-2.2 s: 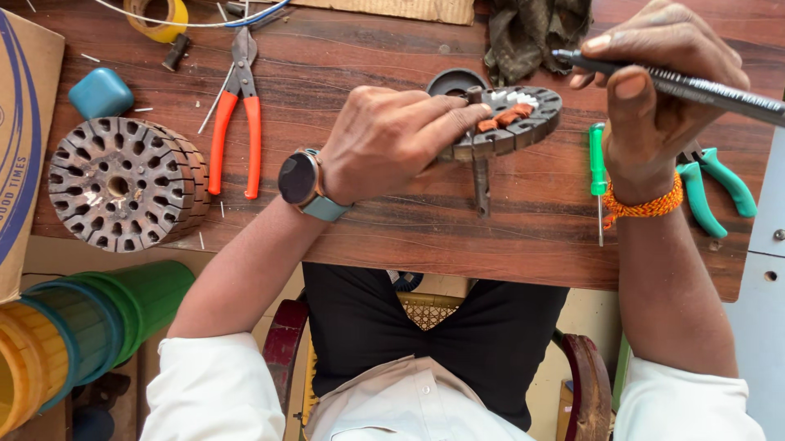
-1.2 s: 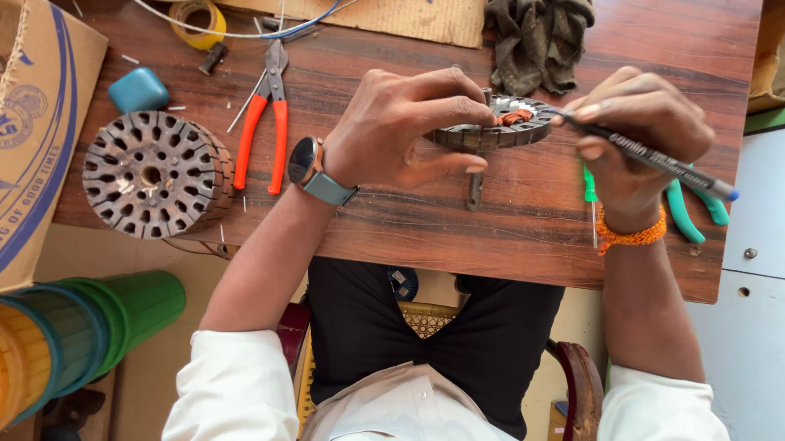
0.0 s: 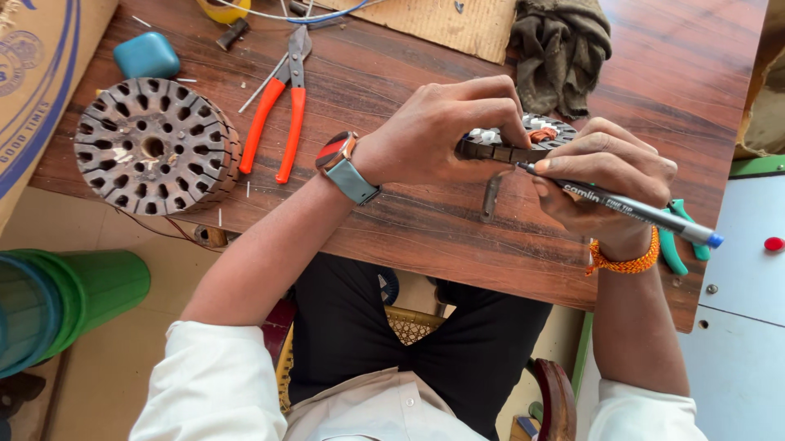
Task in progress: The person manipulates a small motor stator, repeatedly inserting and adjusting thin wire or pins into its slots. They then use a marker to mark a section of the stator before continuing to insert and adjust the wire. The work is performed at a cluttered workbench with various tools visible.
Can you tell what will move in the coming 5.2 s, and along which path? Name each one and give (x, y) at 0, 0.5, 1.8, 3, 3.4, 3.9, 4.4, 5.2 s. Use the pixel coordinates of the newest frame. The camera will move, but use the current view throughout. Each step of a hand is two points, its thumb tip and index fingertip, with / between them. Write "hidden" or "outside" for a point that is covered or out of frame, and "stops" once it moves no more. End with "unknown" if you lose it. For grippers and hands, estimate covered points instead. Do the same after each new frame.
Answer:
small slotted motor stator on a shaft: (515, 141) (518, 142) (519, 139) (518, 140) (486, 138) stops
black and grey marker with blue end: (619, 203) (620, 205) (614, 201) (621, 198) (685, 236) (600, 336) (482, 316) (451, 309)
left hand: (508, 170)/(518, 142) (511, 174)/(520, 143) (512, 170)/(520, 142) (509, 172)/(521, 143) (451, 79)/(492, 68) (415, 312)/(472, 222) (417, 388)/(477, 282) (433, 370)/(483, 314)
right hand: (529, 169)/(545, 163) (527, 173)/(546, 163) (524, 170)/(541, 162) (535, 172)/(553, 162) (622, 216)/(654, 201) (612, 368)/(617, 333) (471, 356)/(465, 332) (451, 342)/(454, 325)

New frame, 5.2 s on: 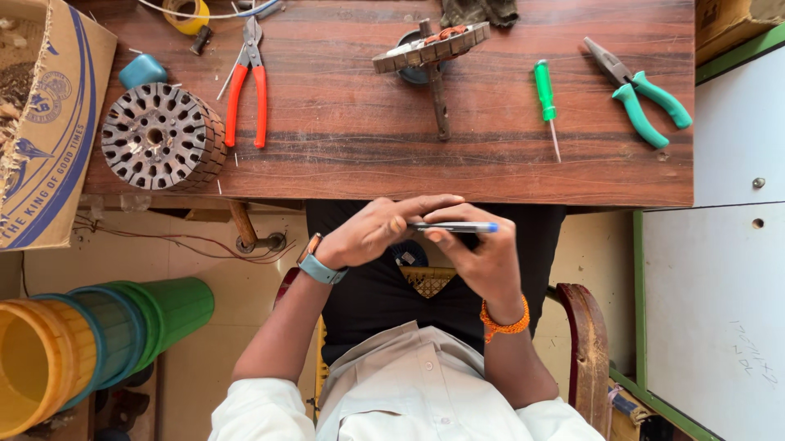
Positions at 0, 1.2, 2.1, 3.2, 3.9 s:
black and grey marker with blue end: (451, 227) (427, 210) (290, 36) stops
left hand: (399, 227)/(456, 196) (363, 227)/(382, 136) (329, 120)/(331, 91) (390, 63)/(378, 84) (351, 110)/(349, 118)
right hand: (432, 226)/(436, 217) (399, 212)/(402, 204) (473, 150)/(477, 147) (499, 140)/(497, 141) (434, 128)/(455, 125)

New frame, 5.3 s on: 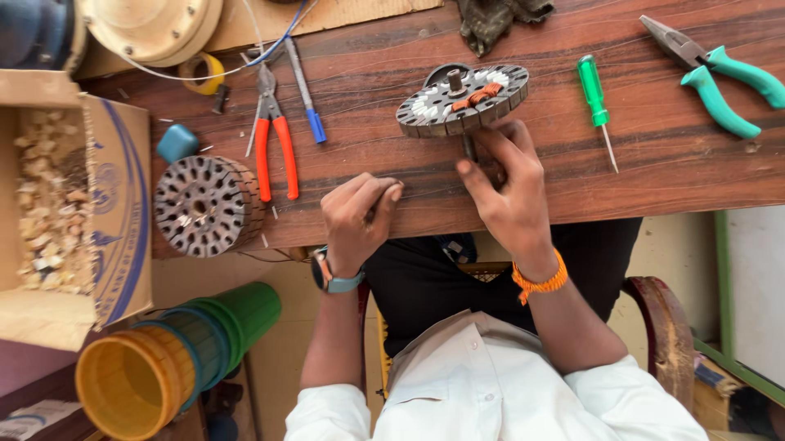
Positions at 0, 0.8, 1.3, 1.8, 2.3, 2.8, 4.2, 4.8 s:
small slotted motor stator on a shaft: (464, 103) (478, 92) (468, 96) (489, 83) (508, 87) (512, 80) (481, 93) (481, 93)
thin copper wire: hidden hidden (471, 84) (486, 47) (533, 69) hidden (498, 95) (493, 80)
left hand: (395, 182)/(393, 184) (471, 162)/(481, 148) (482, 134)/(484, 126) (491, 114)/(493, 106) (488, 112)/(494, 58) (484, 124)/(512, 102) (491, 128)/(443, 88) (499, 164)/(517, 137)
right hand: (455, 164)/(469, 137) (530, 158)/(530, 161) (479, 80)/(486, 73) (491, 30)/(489, 23) (535, 58)/(541, 48) (510, 135)/(514, 133) (508, 88)/(504, 79) (561, 165)/(560, 156)

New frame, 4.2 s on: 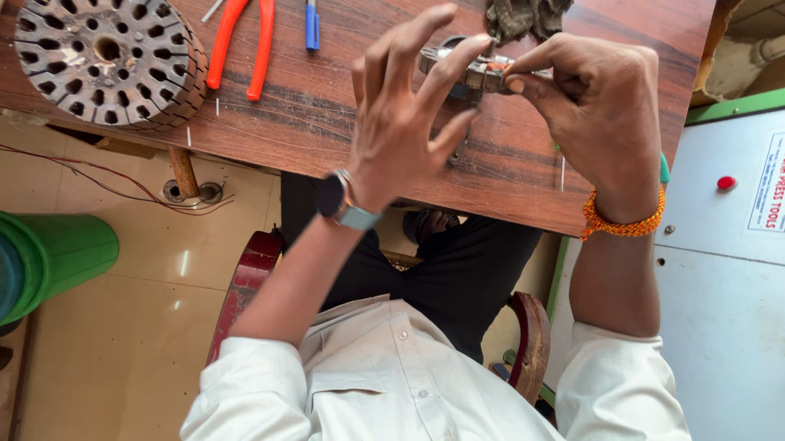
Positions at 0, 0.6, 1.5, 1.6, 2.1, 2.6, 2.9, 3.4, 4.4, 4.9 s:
small slotted motor stator on a shaft: (481, 71) (481, 71) (478, 71) (483, 70) (515, 83) (503, 79) (511, 79) (479, 71) (483, 69) (501, 78)
thin copper wire: (503, 76) (496, 65) (488, 51) (501, 38) (505, 65) (510, 95) hidden hidden hidden hidden
left hand: (474, 110)/(471, 41) (462, 150)/(493, 127) (467, 107)/(474, 100) (469, 99)/(475, 95) (483, 92)/(517, 51) (472, 85)/(531, 33) (469, 116)/(500, 107) (448, 123)/(458, 117) (478, 93)/(477, 89) (466, 92)/(512, 23)
right hand: (513, 74)/(516, 63) (519, 166)/(522, 157) (509, 36)/(505, 34) (523, 22)/(519, 21) (584, 40)/(595, 38) (521, 110)/(526, 106) (479, 135)/(481, 127) (487, 175)/(492, 170) unknown

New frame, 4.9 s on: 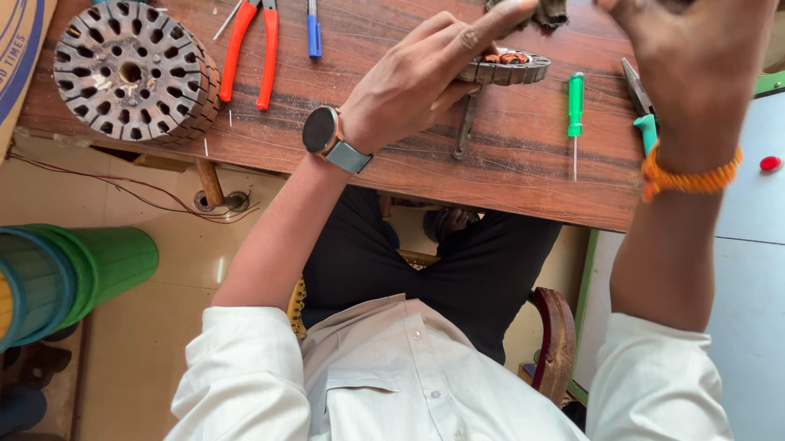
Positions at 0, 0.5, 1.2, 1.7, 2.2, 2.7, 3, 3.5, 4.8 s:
small slotted motor stator on a shaft: (503, 67) (496, 67) (479, 66) (480, 64) (517, 74) (502, 71) (504, 70) (482, 63) (523, 69)
left hand: (471, 85)/(508, 10) (471, 84)/(501, 49) (472, 124)/(471, 112) (469, 94)/(480, 88) (488, 80)/(519, 50) (472, 77)/(518, 19) (474, 81)/(511, 51) (466, 124)/(472, 111) (475, 86)/(513, 49)
right hand: (612, 24)/(619, 21) (492, 145)/(491, 140) (520, 97)/(534, 97) (512, 2)/(513, 9) (630, 14)/(630, 17) (528, 107)/(532, 96) (498, 134)/(494, 130) (503, 136)/(515, 138) unknown

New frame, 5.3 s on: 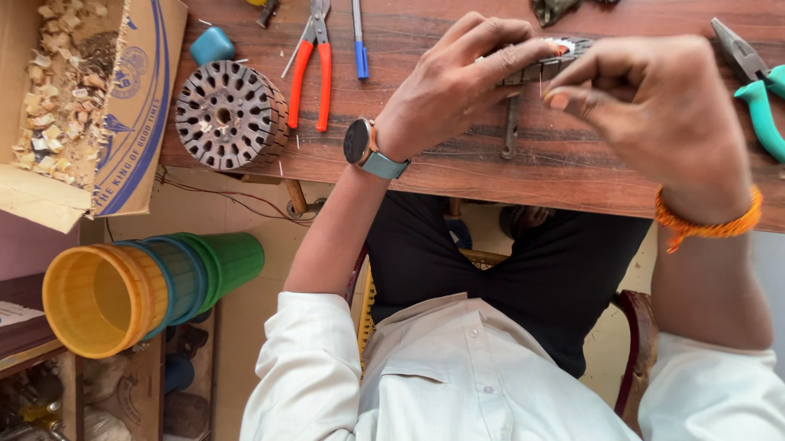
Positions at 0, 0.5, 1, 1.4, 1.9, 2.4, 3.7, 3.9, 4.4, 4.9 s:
small slotted motor stator on a shaft: (540, 61) (527, 57) (513, 56) (499, 60) (514, 60) (521, 60) stops
left hand: (513, 94)/(549, 37) (493, 90)/(517, 45) (473, 90)/(493, 48) (463, 81)/(482, 49) (474, 82)/(496, 48) (476, 84)/(501, 51) (481, 84)/(508, 49) stops
right hand: (556, 97)/(559, 89) (515, 133)/(513, 125) (506, 144)/(505, 134) (513, 151)/(510, 142) (507, 155)/(512, 147) (503, 159)/(510, 151) stops

